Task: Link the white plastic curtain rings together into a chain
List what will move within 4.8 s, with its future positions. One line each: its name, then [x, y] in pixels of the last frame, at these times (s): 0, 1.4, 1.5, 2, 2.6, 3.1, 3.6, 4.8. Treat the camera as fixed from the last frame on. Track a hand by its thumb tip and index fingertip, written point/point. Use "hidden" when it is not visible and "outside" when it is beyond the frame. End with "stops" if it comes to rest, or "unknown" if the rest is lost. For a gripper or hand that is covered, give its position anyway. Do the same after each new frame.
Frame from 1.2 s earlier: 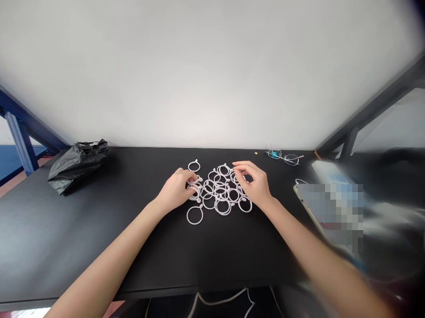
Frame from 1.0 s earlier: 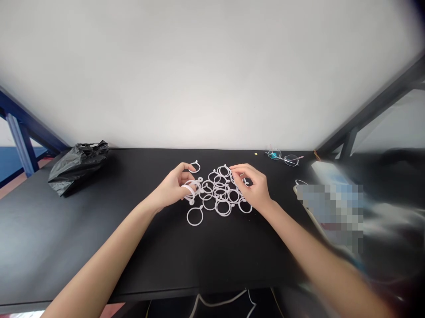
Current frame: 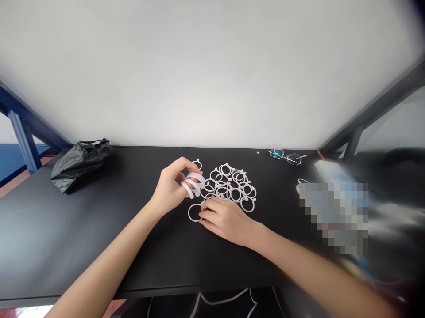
bunch of white curtain rings: [193, 184] [199, 193] [204, 196] [214, 201] [217, 217] [215, 204] [183, 183] hidden
left hand: [197, 177]/[199, 175] [216, 185]/[221, 188] [219, 189]/[218, 193] [215, 203]/[227, 193] [211, 210]/[211, 215] [217, 202]/[225, 200] [178, 189]/[186, 191] [200, 167]/[201, 168]
right hand: [201, 219]/[203, 221] [205, 216]/[209, 195] [205, 213]/[214, 192] [208, 220]/[214, 212] [209, 203]/[212, 228] [218, 205]/[219, 225] [224, 187]/[217, 180] [216, 202]/[211, 194]

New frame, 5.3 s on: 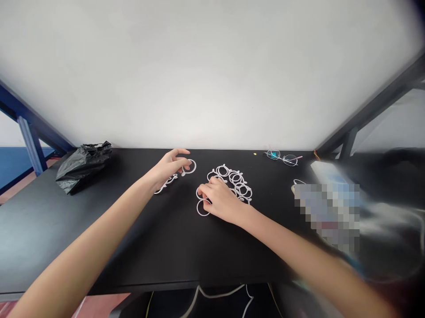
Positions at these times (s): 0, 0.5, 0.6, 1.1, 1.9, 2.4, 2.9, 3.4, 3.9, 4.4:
bunch of white curtain rings: [203, 200] [209, 187] [209, 189] [195, 184] [194, 186] [214, 201] [210, 200] [206, 210] [203, 202] [205, 205]
white plastic curtain ring: [189, 166] [192, 175] [195, 180] hidden hidden hidden hidden hidden hidden hidden
left hand: [192, 161]/[190, 156] [196, 176]/[202, 169] [206, 191]/[208, 175] [196, 174]/[201, 169] [189, 167]/[206, 170] [230, 230]/[208, 243] [206, 201]/[213, 185] [211, 211]/[217, 207] [207, 200]/[216, 203] [213, 205]/[219, 208]
right hand: [208, 199]/[201, 200] [209, 189]/[207, 184] [210, 192]/[208, 188] [220, 207]/[221, 202] [219, 186]/[220, 190] [208, 201]/[213, 205] [210, 208]/[213, 202] [204, 210]/[202, 222] [205, 206]/[206, 220] [212, 206]/[210, 224]

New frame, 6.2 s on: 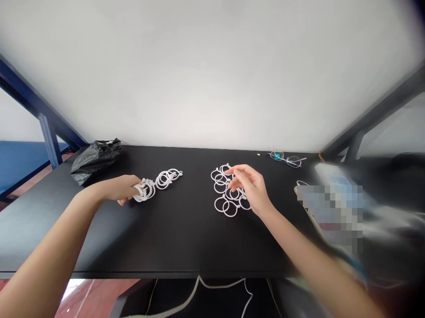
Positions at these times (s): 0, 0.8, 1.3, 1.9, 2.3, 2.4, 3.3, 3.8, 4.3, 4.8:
bunch of white curtain rings: hidden [233, 192] [240, 187] [211, 181] [201, 181] [202, 181] [206, 184] [216, 197] [214, 188] [216, 206]
left hand: [141, 194]/[137, 194] [140, 186]/[141, 178] [218, 192]/[217, 182] [208, 173]/[210, 169] [200, 166]/[210, 164] [200, 166]/[212, 165] [200, 170]/[214, 163] [205, 176]/[231, 180] [219, 197]/[239, 209] [237, 246]/[237, 233]
right hand: [235, 169]/[231, 172] [239, 202]/[236, 201] [239, 189]/[238, 184] [220, 191]/[217, 189] [215, 214]/[221, 210] [216, 214]/[220, 216] [227, 186]/[224, 183] [224, 188]/[212, 183] [217, 205]/[212, 177] [216, 210]/[205, 198]

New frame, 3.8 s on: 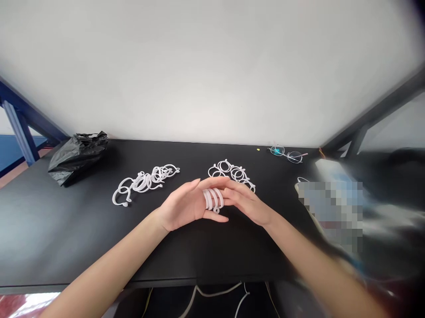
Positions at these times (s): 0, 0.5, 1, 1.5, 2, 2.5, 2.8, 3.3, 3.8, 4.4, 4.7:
bunch of white curtain rings: [214, 200] [212, 190] [215, 209] [217, 201] [200, 185] [195, 187] [201, 190] [210, 188] [221, 197] [214, 198] [210, 201]
left hand: [202, 176]/[231, 181] [218, 203]/[241, 215] [238, 254]/[238, 238] [232, 230]/[242, 243] [207, 181]/[199, 177] [201, 175]/[203, 169] [203, 174]/[212, 174] [214, 188]/[221, 206] [232, 230]/[223, 234] [206, 199]/[222, 189] [203, 198]/[214, 190]
right hand: [223, 189]/[209, 183] [215, 208]/[210, 176] [215, 215]/[202, 200] [226, 214]/[209, 189] [217, 199]/[217, 185] [218, 195]/[222, 200] [224, 186]/[223, 189] [213, 191]/[213, 197] [214, 198]/[215, 196] [213, 210]/[218, 201] [209, 219]/[210, 203]

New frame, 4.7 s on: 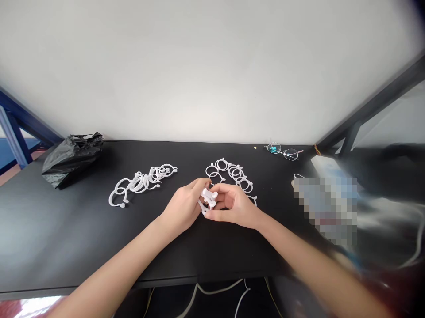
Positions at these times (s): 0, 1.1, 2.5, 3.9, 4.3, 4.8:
bunch of white curtain rings: [208, 200] [203, 204] [211, 212] [155, 202] stops
bunch of white curtain rings: hidden hidden hidden [242, 176] [243, 179] [224, 184]
left hand: [200, 197]/[212, 188] [214, 204]/[216, 203] [217, 195]/[221, 209] [214, 178]/[218, 173] [214, 179]/[215, 170] [222, 172]/[224, 171]
right hand: [207, 217]/[207, 201] [199, 230]/[201, 211] [221, 218]/[214, 241] [246, 183]/[239, 180] [244, 182]/[241, 183] [227, 179]/[228, 179]

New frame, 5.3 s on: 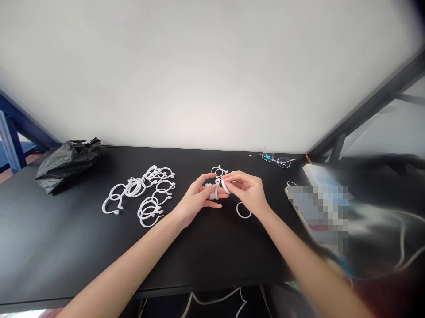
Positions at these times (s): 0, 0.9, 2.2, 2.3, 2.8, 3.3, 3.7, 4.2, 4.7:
bunch of white curtain rings: [215, 190] [211, 189] [221, 191] [220, 191] [222, 194] [225, 193] [219, 188] [216, 194] [214, 195]
left hand: [219, 184]/[218, 176] [216, 180]/[218, 176] [224, 190]/[230, 194] [226, 195]/[233, 202] [230, 203]/[237, 205] [225, 199]/[225, 200] [220, 193]/[215, 177] [212, 196]/[213, 200] [218, 191]/[218, 201]
right hand: [224, 184]/[224, 183] [237, 182]/[235, 183] [219, 188]/[219, 197] [218, 189]/[220, 202] [219, 192]/[208, 187] [222, 206]/[221, 194] [217, 205]/[218, 192] [211, 197]/[213, 209] [217, 203]/[218, 220]

